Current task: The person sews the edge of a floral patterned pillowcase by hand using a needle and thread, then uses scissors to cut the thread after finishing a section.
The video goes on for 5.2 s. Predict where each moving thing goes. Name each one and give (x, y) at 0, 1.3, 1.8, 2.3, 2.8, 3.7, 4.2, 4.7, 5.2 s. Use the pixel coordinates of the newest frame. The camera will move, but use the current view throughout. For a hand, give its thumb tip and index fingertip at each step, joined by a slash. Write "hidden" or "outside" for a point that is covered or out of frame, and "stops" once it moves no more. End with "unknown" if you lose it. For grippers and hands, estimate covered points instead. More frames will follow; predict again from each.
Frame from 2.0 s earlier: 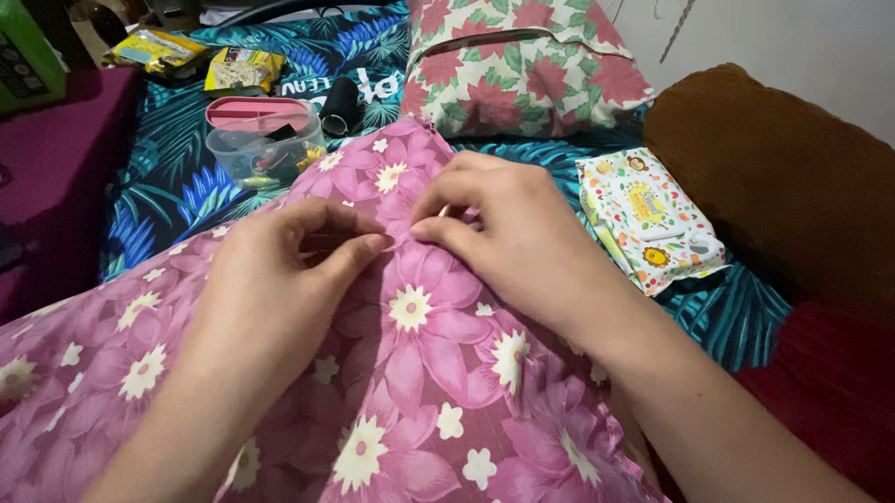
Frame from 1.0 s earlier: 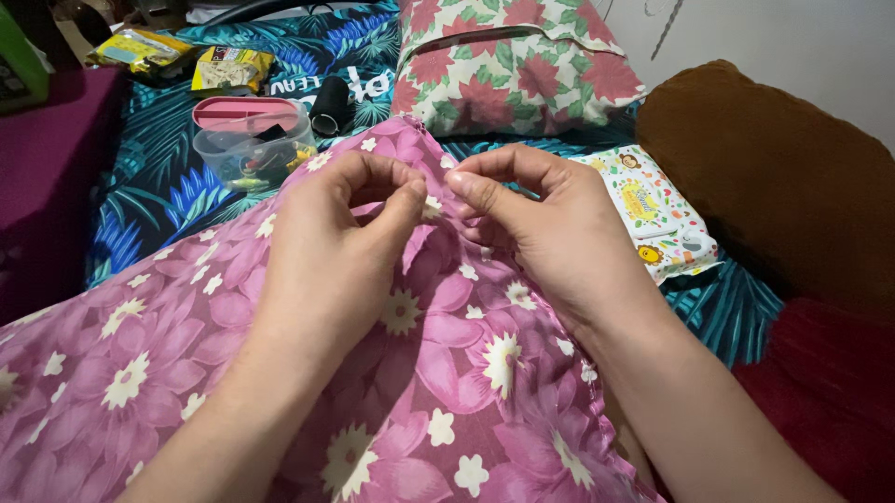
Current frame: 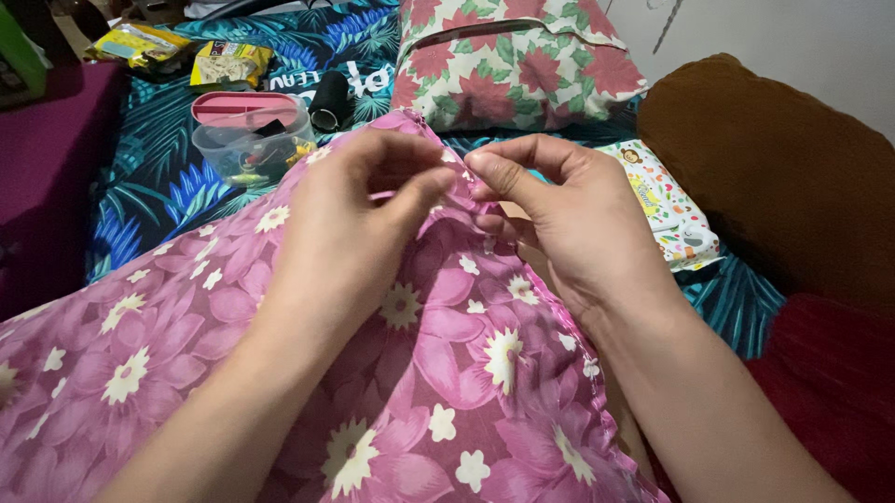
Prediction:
sewing needle with thread: (466, 166) (489, 142) (500, 155) (488, 154) (485, 150) (466, 152) (475, 166) (465, 150) (472, 165)
left hand: (449, 173)/(436, 156) (469, 159)/(468, 158) (491, 151)/(488, 140) (444, 151)/(453, 154) (486, 178)/(481, 177) (460, 165)/(459, 166) (467, 177)/(463, 175) (451, 164)/(454, 165) (460, 168)/(460, 167)
right hand: (487, 162)/(479, 161) (500, 150)/(485, 156) (492, 162)/(487, 168) (508, 155)/(501, 161) (506, 158)/(499, 165) (489, 164)/(479, 162) (486, 154)/(482, 161) (492, 159)/(485, 162) (482, 163)/(478, 167)

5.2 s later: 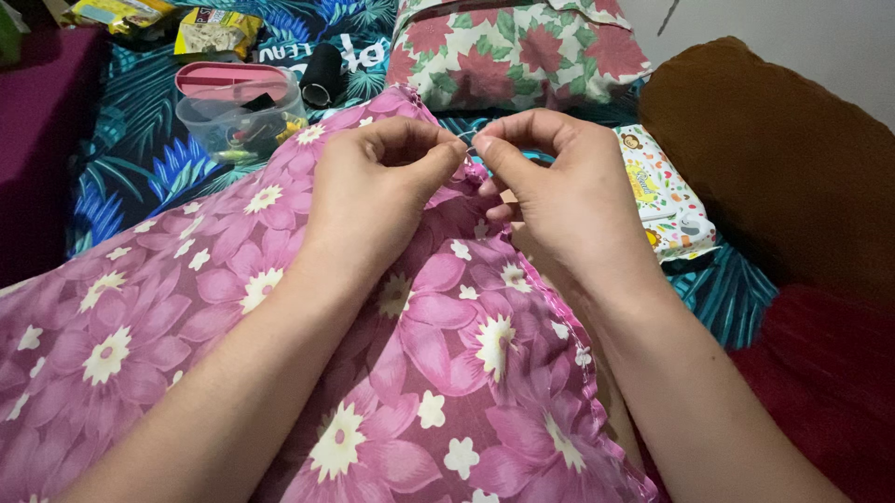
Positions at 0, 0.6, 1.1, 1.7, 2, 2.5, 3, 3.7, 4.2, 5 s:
sewing needle with thread: (470, 144) (473, 146) (443, 120) (451, 121) (454, 124) (481, 141) (457, 142) (489, 111) (476, 92) (498, 119)
left hand: (457, 147)/(456, 146) (464, 153)/(463, 154) (425, 128)/(427, 128) (437, 132)/(442, 133) (431, 129)/(436, 129) (390, 108)/(400, 111) (450, 122)/(457, 123) (496, 77)/(509, 86) (462, 99)/(468, 113) (489, 119)/(500, 135)
right hand: (481, 141)/(477, 146) (486, 138)/(481, 140) (497, 127)/(495, 132) (465, 120)/(460, 121) (479, 122)/(474, 125) (554, 115)/(545, 122) (541, 128)/(533, 143) (518, 137)/(500, 125) (517, 111)/(499, 114) (505, 127)/(492, 134)

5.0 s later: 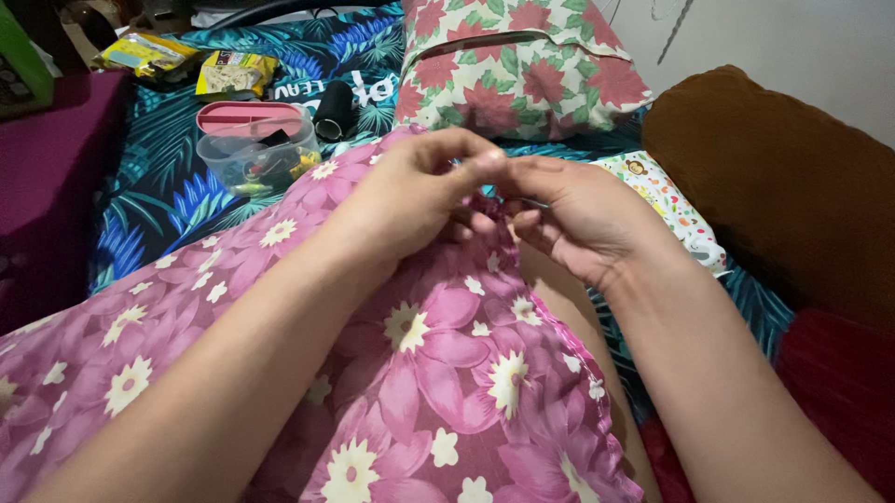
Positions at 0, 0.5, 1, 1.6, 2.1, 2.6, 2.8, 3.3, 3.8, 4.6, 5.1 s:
sewing needle with thread: (501, 159) (501, 163) (488, 165) (513, 204) (528, 159) (485, 162) (482, 167) (500, 181) (476, 189) (483, 168) (479, 166)
left hand: (492, 161)/(503, 174) (513, 138)/(515, 159) (444, 157)/(432, 190) (472, 140)/(495, 172) (506, 182)/(511, 193) (481, 127)/(498, 148) (459, 119)/(480, 131) (500, 158)/(514, 169) (491, 160)/(503, 168) (471, 165)/(483, 161) (445, 150)/(455, 158)
right hand: (507, 166)/(496, 172) (498, 178)/(480, 190) (546, 158)/(525, 161) (530, 215)/(523, 222) (581, 124)/(562, 125) (503, 162)/(486, 153) (522, 163)/(504, 163) (505, 189)/(491, 190) (506, 182)/(481, 193) (498, 180)/(492, 156) (510, 182)/(505, 167)

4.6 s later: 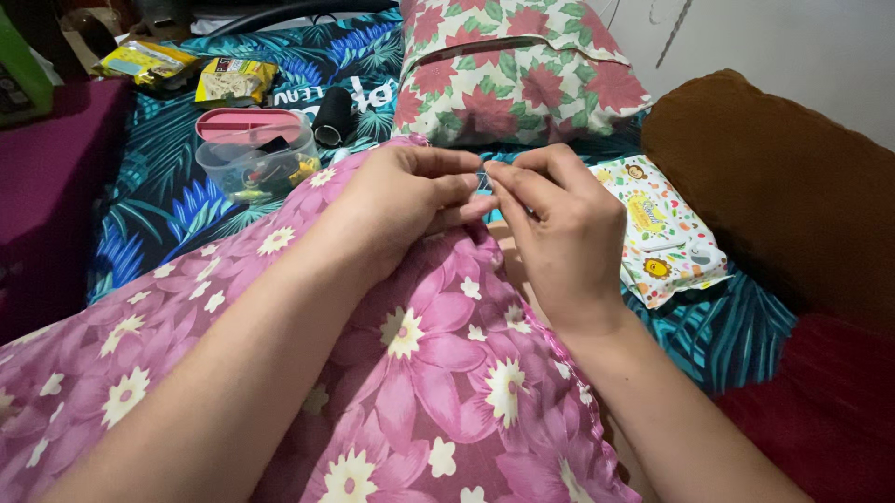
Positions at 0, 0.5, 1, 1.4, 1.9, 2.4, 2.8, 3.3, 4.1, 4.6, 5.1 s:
sewing needle with thread: (482, 175) (479, 172) (525, 194) (486, 166) (505, 188) (491, 183) (483, 186) (478, 186) (517, 154) (485, 145) (496, 177)
left hand: (471, 172)/(483, 167) (445, 157)/(455, 164) (496, 203)/(496, 199) (482, 132)/(492, 143) (517, 167)/(518, 175) (487, 160)/(495, 163) (470, 152)/(479, 156) (472, 177)/(483, 186) (511, 160)/(510, 168) (468, 127)/(474, 133) (502, 162)/(507, 168)
right hand: (497, 187)/(492, 164) (509, 188)/(504, 174) (557, 163)/(543, 169) (490, 179)/(477, 176) (498, 192)/(489, 203) (520, 176)/(498, 197) (505, 189)/(498, 172) (495, 189)/(490, 168) (556, 137)/(535, 133) (504, 166)/(499, 176) (495, 176)/(483, 196)

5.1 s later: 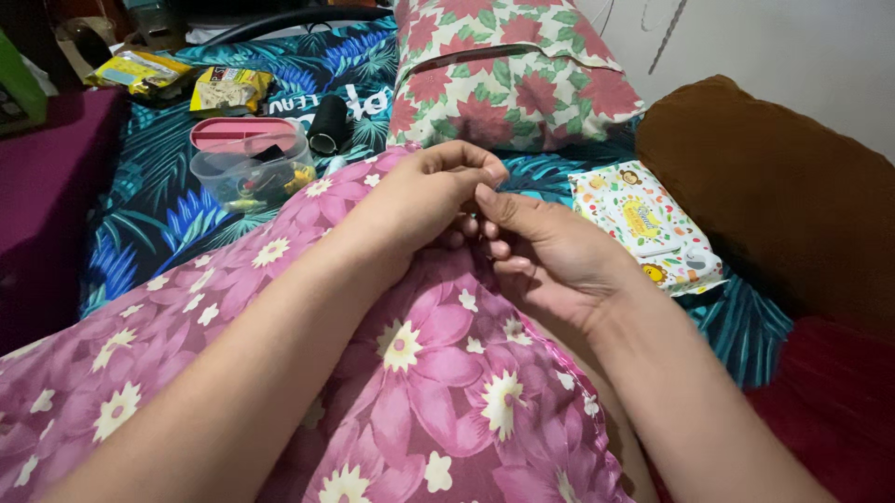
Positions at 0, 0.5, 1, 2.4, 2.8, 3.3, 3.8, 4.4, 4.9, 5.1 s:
pink floral pillowcase: (375, 372) (367, 371) (374, 374) (373, 373) (357, 369) (369, 367) stops
sewing needle with thread: (487, 187) (471, 200) (470, 202) (472, 177) hidden hidden hidden hidden hidden hidden
silver metal scissors: hidden hidden hidden hidden hidden hidden (565, 201) (511, 284) (457, 260) (443, 255)
left hand: (492, 172)/(497, 178) (453, 174)/(462, 156) (452, 202)/(467, 206) (446, 173)/(451, 192) (420, 170)/(432, 184) (440, 243)/(418, 235) (410, 227)/(403, 229) (386, 213)/(379, 213) (403, 243)/(387, 255) (394, 247)/(382, 258)
right hand: (485, 186)/(473, 206) (495, 210)/(485, 202) (489, 210)/(472, 193) (541, 181)/(520, 191) (461, 152)/(455, 150) (453, 208)/(461, 197) (671, 190)/(568, 282) (627, 280)/(552, 374) (497, 281)/(484, 334) (488, 300)/(473, 332)

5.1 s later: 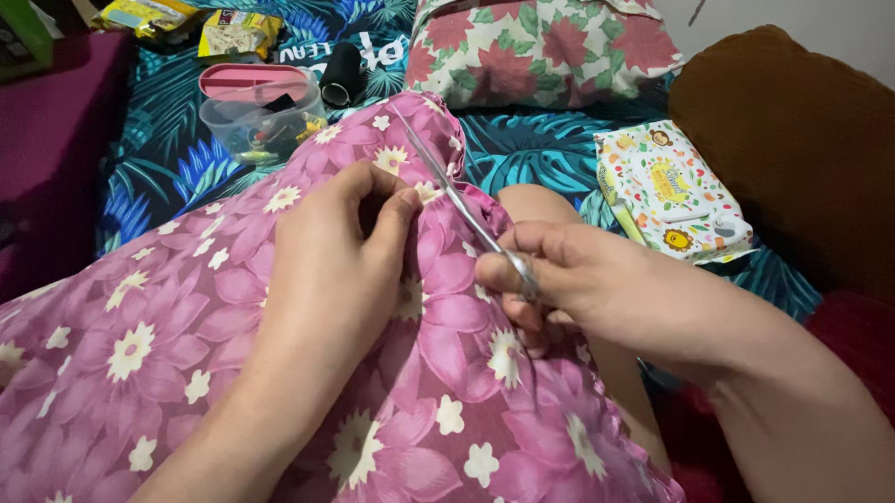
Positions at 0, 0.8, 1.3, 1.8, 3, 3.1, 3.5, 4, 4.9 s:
pink floral pillowcase: (385, 330) (378, 336) (383, 338) (381, 340) (385, 336) (388, 336) (344, 319) (344, 319) (366, 270)
silver metal scissors: (461, 207) (483, 215) (446, 215) (446, 222) (453, 221) (456, 221) (522, 99) (508, 141) (486, 181)
patterned wet wipes pack: (671, 190) (671, 190) (671, 190) (671, 190) (671, 190) (671, 190) (671, 190) (671, 190) (721, 271)
left hand: (409, 197)/(396, 209) (384, 152)/(379, 165) (387, 197)/(386, 211) (386, 204)/(385, 221) (399, 208)/(393, 219) (391, 207)/(391, 218) (12, 184)/(44, 184) (97, 80)/(40, 23) (317, 67)/(322, 63)
right hand: (510, 257)/(491, 291) (576, 224)/(519, 305) (472, 273)/(471, 307) (489, 265)/(468, 306) (493, 267)/(475, 302) (497, 265)/(476, 299) (533, 164)/(536, 148) (532, 160)/(534, 138) (633, 306)/(659, 249)

